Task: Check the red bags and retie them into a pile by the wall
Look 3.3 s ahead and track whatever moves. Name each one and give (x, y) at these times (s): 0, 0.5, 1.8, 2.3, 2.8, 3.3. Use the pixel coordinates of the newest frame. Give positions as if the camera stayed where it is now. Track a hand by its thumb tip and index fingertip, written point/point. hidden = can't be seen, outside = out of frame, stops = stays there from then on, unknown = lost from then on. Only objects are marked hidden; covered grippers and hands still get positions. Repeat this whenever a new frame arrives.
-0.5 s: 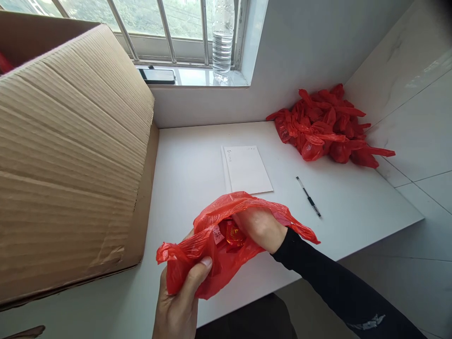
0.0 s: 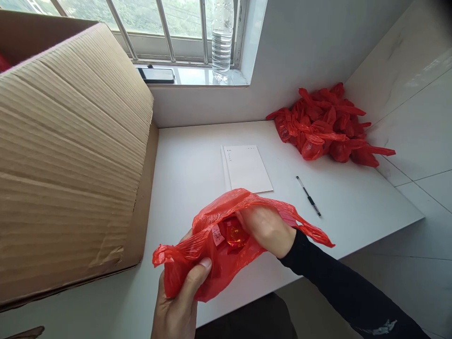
red plastic bag: (220, 245) (216, 247) (213, 256) (191, 267) (219, 261) (228, 242)
left hand: (206, 257)/(198, 258) (200, 259)/(196, 255) (291, 289)/(285, 261) (223, 248)/(257, 247) (221, 249)/(241, 226) (198, 250)/(207, 221)
right hand: (245, 214)/(231, 221) (238, 241)/(233, 250) (284, 305)/(258, 263) unknown

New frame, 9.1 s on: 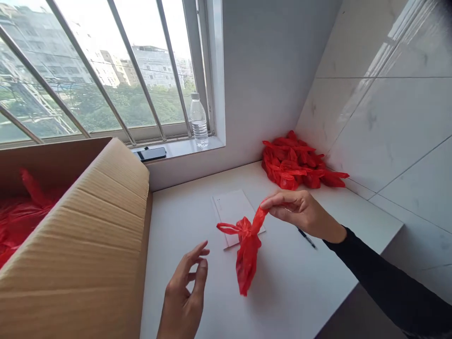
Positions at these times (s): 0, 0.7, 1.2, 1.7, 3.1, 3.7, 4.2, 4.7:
red plastic bag: (246, 252) (250, 285) (244, 283) (246, 286) (238, 295) (240, 311) (239, 309) (246, 303)
left hand: (208, 260)/(208, 244) (239, 289)/(242, 301) (219, 291)/(219, 283) (231, 284)/(229, 262) (233, 296)/(215, 299) (240, 309)/(224, 299) (216, 289)/(221, 290) (237, 295)/(228, 283)
right hand: (272, 212)/(262, 211) (265, 280)/(253, 268) (269, 263)/(270, 268) (264, 270)/(261, 258) (262, 295)/(248, 286) (251, 295)/(249, 310) unknown

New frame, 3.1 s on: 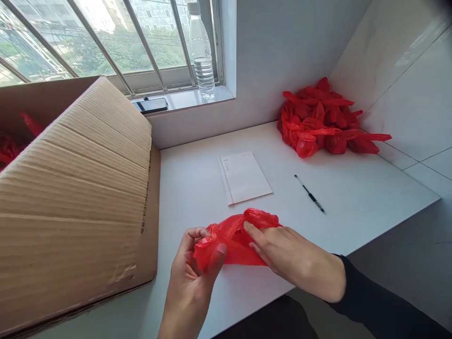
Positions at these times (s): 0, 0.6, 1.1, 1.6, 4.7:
red plastic bag: (233, 241) (234, 253) (233, 252) (240, 247) (261, 245)
left hand: (226, 242)/(210, 242) (233, 252)/(219, 243) (211, 234)/(217, 235) (231, 241)/(225, 231) (238, 226)/(237, 218)
right hand: (257, 243)/(244, 235) (247, 242)/(244, 253) unknown

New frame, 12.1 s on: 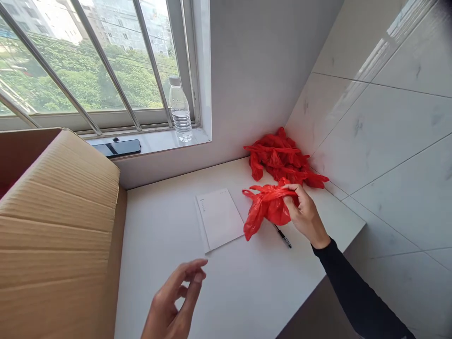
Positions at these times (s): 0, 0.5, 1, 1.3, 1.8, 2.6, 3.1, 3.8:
red plastic bag: (255, 215) (228, 261) (186, 294) (192, 307) (202, 307) (203, 306) (204, 304) (204, 320)
red plastic bag: (279, 204) (251, 231) (268, 195) (267, 202) stops
left hand: (207, 273)/(208, 256) (220, 265)/(221, 246) (172, 314)/(176, 289) (178, 322)/(191, 299) (174, 331)/(180, 315) (184, 306)/(188, 303) (162, 312)/(172, 307) (155, 324)/(166, 312)
right hand: (285, 195)/(282, 192) (263, 231)/(257, 215) (267, 202)/(270, 184) (221, 282)/(207, 264) (235, 289)/(231, 284) (224, 286)/(225, 277) (236, 295)/(229, 284) (226, 290)/(218, 260)

